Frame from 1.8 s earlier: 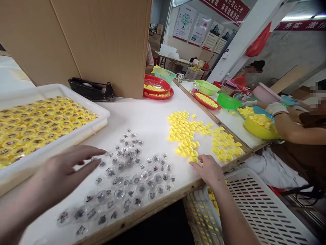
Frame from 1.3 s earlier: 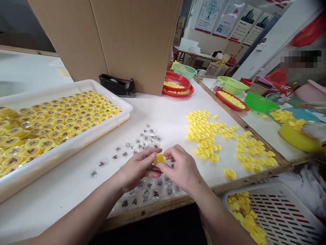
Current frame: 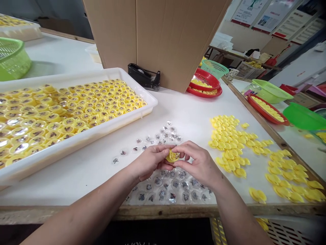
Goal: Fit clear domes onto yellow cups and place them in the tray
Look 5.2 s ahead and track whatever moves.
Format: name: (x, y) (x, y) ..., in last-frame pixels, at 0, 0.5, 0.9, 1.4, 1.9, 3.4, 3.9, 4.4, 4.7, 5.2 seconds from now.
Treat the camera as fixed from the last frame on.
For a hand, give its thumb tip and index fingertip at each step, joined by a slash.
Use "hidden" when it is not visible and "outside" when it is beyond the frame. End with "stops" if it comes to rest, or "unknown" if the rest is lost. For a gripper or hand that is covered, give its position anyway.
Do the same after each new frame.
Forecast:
yellow plastic cup: (172, 157) (173, 153) (174, 155) (176, 155) (173, 156) (66, 110) hidden hidden hidden hidden
clear dome with printed picture: (175, 156) (175, 154) (176, 155) (177, 155) (174, 156) (65, 109) hidden hidden hidden hidden
yellow plastic cup: hidden hidden hidden hidden hidden hidden hidden (241, 195) (207, 185) (168, 156)
left hand: (173, 151)/(179, 149) (174, 154)/(177, 145) (173, 155)/(177, 145) (174, 157)/(177, 148) (180, 163)/(178, 151) (63, 113)/(73, 111) unknown
right hand: (176, 160)/(171, 153) (177, 159)/(175, 151) (180, 161)/(177, 152) (180, 161)/(177, 153) (183, 161)/(177, 155) (179, 155)/(181, 146) (234, 179)/(233, 178) (246, 197)/(247, 200) (211, 191)/(210, 185) (263, 179)/(260, 173)

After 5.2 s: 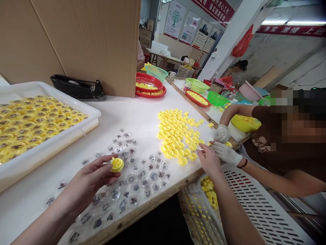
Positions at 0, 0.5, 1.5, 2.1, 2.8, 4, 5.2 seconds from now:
clear dome with printed picture: hidden hidden hidden hidden hidden (139, 173) (117, 160)
pile of yellow plastic cups: (177, 134) (175, 133) (170, 133) (163, 131) stops
left hand: (116, 163)/(117, 156) (111, 163)/(113, 156) (110, 162)/(113, 156) (109, 161)/(113, 155) (112, 165)/(117, 159) (113, 165)/(116, 159) (111, 161)/(116, 155)
right hand: (196, 149)/(195, 145) (189, 136)/(195, 135) (173, 130)/(178, 128) (164, 125)/(169, 122) (156, 176)/(150, 169) (143, 174)/(141, 174) (121, 158)/(118, 157)

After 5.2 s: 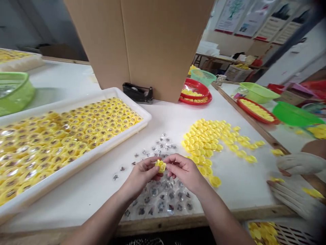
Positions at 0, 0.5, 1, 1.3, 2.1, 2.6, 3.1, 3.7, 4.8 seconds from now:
yellow plastic cup: (160, 166) (158, 166) (159, 164) (158, 164) (159, 165) (159, 164) (159, 168) (159, 169) (137, 153)
clear dome with printed picture: (165, 165) (162, 165) (162, 165) (160, 165) (162, 165) (161, 164) (160, 169) (160, 169) (137, 151)
left hand: (161, 165)/(162, 160) (159, 165)/(160, 161) (160, 166)/(161, 157) (159, 165)/(160, 158) (160, 166)/(160, 159) (159, 165)/(160, 160) (158, 173)/(161, 163) (158, 173)/(161, 165) (135, 154)/(137, 149)
right hand: (168, 165)/(165, 163) (163, 168)/(161, 163) (165, 167)/(160, 160) (164, 167)/(158, 161) (163, 169)/(158, 161) (167, 167)/(160, 159) (163, 172)/(158, 164) (162, 172)/(159, 166) (163, 170)/(162, 157)

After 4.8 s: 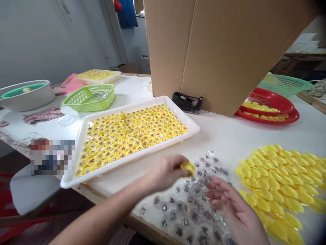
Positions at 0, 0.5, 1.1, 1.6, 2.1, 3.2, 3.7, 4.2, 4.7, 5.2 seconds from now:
yellow plastic cup: (187, 167) (132, 127) hidden hidden hidden hidden hidden hidden hidden hidden
clear dome with printed picture: (188, 166) (132, 127) hidden hidden hidden hidden hidden hidden hidden hidden
yellow plastic cup: hidden hidden hidden hidden hidden (234, 205) (222, 207) (218, 204) (220, 200) (214, 193)
clear dome with printed picture: hidden hidden hidden hidden hidden (273, 229) (231, 212) (222, 203) (221, 199) (216, 193)
left hand: (186, 169)/(187, 164) (132, 129)/(136, 127) (126, 131)/(133, 132) (178, 158)/(181, 154) (228, 176)/(233, 174) (241, 219)/(237, 198) (223, 217)/(217, 198) (223, 216)/(219, 196) (222, 200)/(219, 192) (213, 187)/(213, 186)

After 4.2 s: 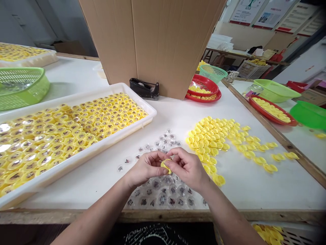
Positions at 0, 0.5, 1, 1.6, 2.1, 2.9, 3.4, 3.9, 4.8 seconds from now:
yellow plastic cup: (166, 166) (168, 163) (164, 159) (165, 165) (165, 159) (127, 128) (70, 111) hidden hidden
clear dome with printed picture: (169, 164) (169, 162) (165, 159) (166, 164) (165, 157) (127, 127) (70, 110) hidden hidden
left hand: (168, 173)/(167, 161) (168, 162)/(168, 157) (162, 154)/(164, 155) (164, 160)/(167, 159) (166, 161)/(166, 155) (124, 130)/(124, 126) (72, 106)/(69, 105) (71, 110)/(70, 109) (169, 143)/(172, 139)
right hand: (168, 162)/(169, 157) (169, 155)/(171, 158) (167, 161)/(162, 154) (168, 168)/(163, 161) (168, 164)/(171, 153) unknown

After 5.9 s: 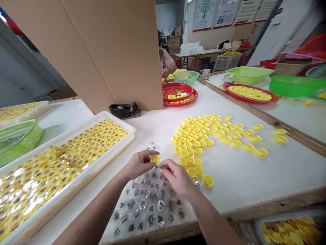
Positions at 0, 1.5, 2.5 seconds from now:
yellow plastic cup: (154, 159) (143, 177) (145, 179)
clear dome with printed picture: (158, 167) (148, 176) (146, 178)
left hand: (154, 163)/(158, 155) (144, 184)/(148, 172) (147, 184)/(149, 177)
right hand: (162, 171)/(159, 169) (148, 182)/(143, 175) (146, 182)/(149, 177)

